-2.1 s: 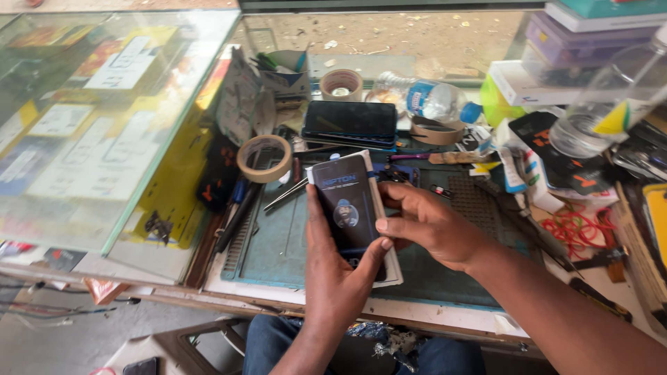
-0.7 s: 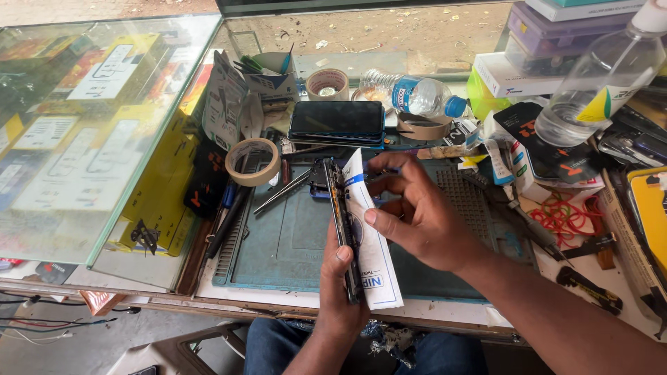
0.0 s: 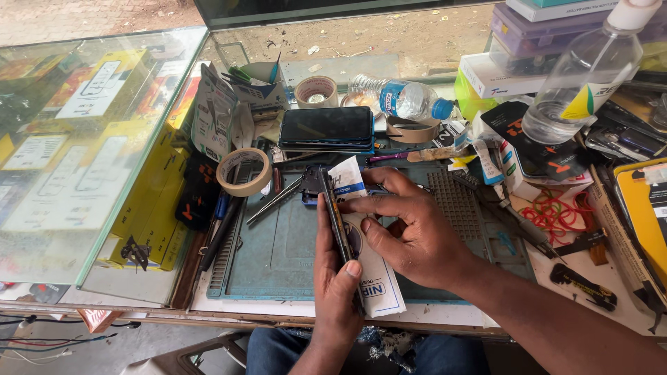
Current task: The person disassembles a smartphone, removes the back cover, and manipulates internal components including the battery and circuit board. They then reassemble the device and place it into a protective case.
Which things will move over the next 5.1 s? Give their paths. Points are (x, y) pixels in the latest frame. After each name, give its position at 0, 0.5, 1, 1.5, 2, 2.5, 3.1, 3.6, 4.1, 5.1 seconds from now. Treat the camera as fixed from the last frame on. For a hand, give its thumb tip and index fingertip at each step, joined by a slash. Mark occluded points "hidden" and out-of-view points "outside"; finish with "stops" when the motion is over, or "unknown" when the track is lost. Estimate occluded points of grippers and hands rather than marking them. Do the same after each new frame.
black smartphone with NIPTON screen film: (342, 237) (338, 236) (337, 236) (338, 238) (337, 236) (332, 227) (335, 235) (337, 235) (333, 232) (338, 248)
left hand: (357, 262)/(324, 197) (370, 261)/(309, 197) (370, 265)/(303, 197) (371, 266)/(301, 198) (372, 267)/(296, 195) (369, 257)/(290, 193) (370, 265)/(295, 195) (373, 267)/(299, 194) (370, 263)/(293, 193) (336, 282)/(295, 237)
right hand: (368, 227)/(346, 208) (363, 225)/(346, 213) (364, 229)/(347, 213) (365, 231)/(348, 213) (367, 231)/(351, 211) (366, 225)/(348, 204) (365, 231)/(349, 212) (368, 233)/(351, 210) (368, 227)/(350, 206) (357, 242)/(343, 215)

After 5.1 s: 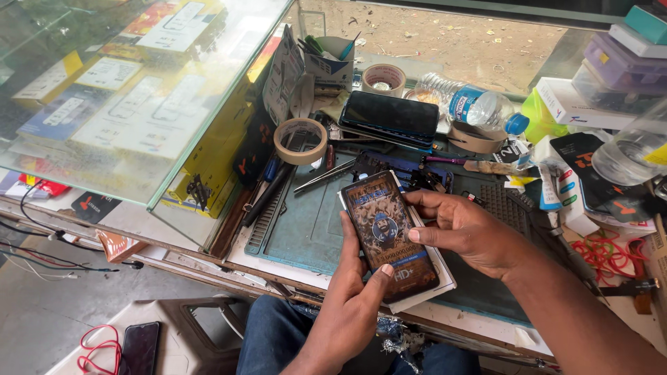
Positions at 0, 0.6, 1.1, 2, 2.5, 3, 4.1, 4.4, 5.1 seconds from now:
black smartphone with NIPTON screen film: (389, 235) (385, 233) (401, 241) (396, 215) (396, 213) (399, 209) (400, 211) (397, 211) (392, 221)
white and blue NIPTON paper sleeve: (406, 235) (402, 233) (406, 242) (420, 214) (414, 211) (403, 207) (405, 209) (406, 210) (423, 229)
left hand: (386, 268)/(346, 215) (374, 266)/(332, 210) (392, 294)/(350, 237) (429, 250)/(347, 193) (437, 258)/(345, 183) (431, 254)/(347, 176) (426, 253)/(347, 178) (426, 252)/(349, 176) (389, 255)/(409, 207)
right hand: (411, 234)/(395, 205) (414, 232)/(401, 194) (415, 226)/(404, 191) (419, 224)/(414, 177) (423, 223)/(413, 183) (425, 220)/(416, 178) (431, 203)/(417, 180) (433, 205)/(415, 181) (433, 221)/(446, 159)

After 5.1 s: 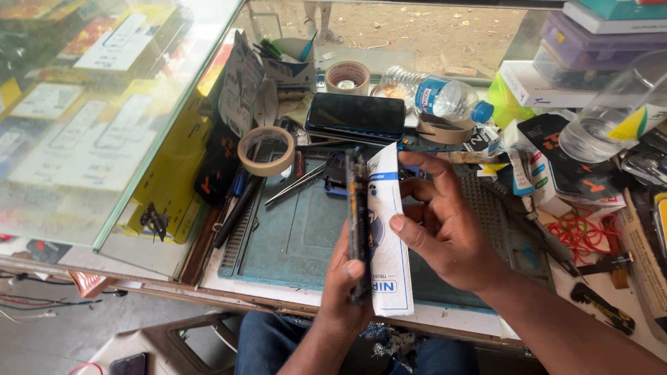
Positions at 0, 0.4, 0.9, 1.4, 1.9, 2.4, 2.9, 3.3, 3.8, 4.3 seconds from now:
black smartphone with NIPTON screen film: (359, 225) (359, 226) (362, 225) (355, 224) (368, 225) (375, 221) (374, 222) (375, 223) (372, 222) (360, 217)
white and blue NIPTON paper sleeve: (388, 231) (393, 230) (393, 234) (396, 232) (399, 234) (408, 227) (408, 226) (408, 227) (407, 225) (394, 219)
left hand: (356, 262)/(377, 207) (368, 269)/(363, 193) (367, 269)/(361, 193) (351, 259)/(376, 208) (377, 268)/(363, 189) (404, 269)/(348, 185) (408, 270)/(344, 181) (410, 271)/(344, 183) (411, 269)/(337, 182) (403, 260)/(309, 187)
right hand: (396, 223)/(403, 157) (400, 217)/(379, 195) (394, 219)/(379, 201) (393, 216)/(379, 195) (393, 219)/(379, 197) (403, 219)/(385, 198) (405, 221)/(389, 201) (406, 221)/(390, 201) (406, 219)/(387, 198) (395, 214)/(376, 195)

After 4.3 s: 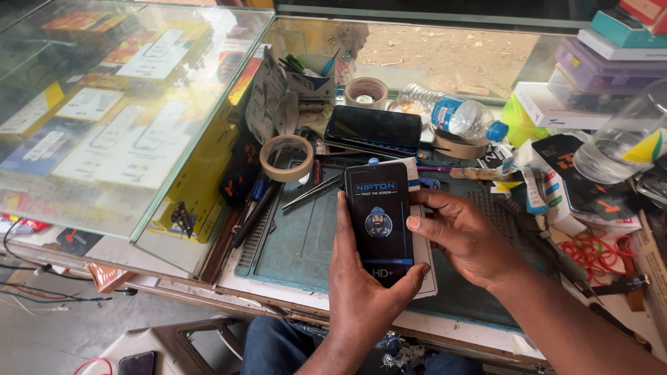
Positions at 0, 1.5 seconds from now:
black smartphone with NIPTON screen film: (380, 224) (373, 237)
white and blue NIPTON paper sleeve: (413, 228) (413, 246)
left hand: (422, 268)/(333, 192) (373, 273)/(392, 219)
right hand: (414, 223)/(396, 204) (409, 238)/(395, 211)

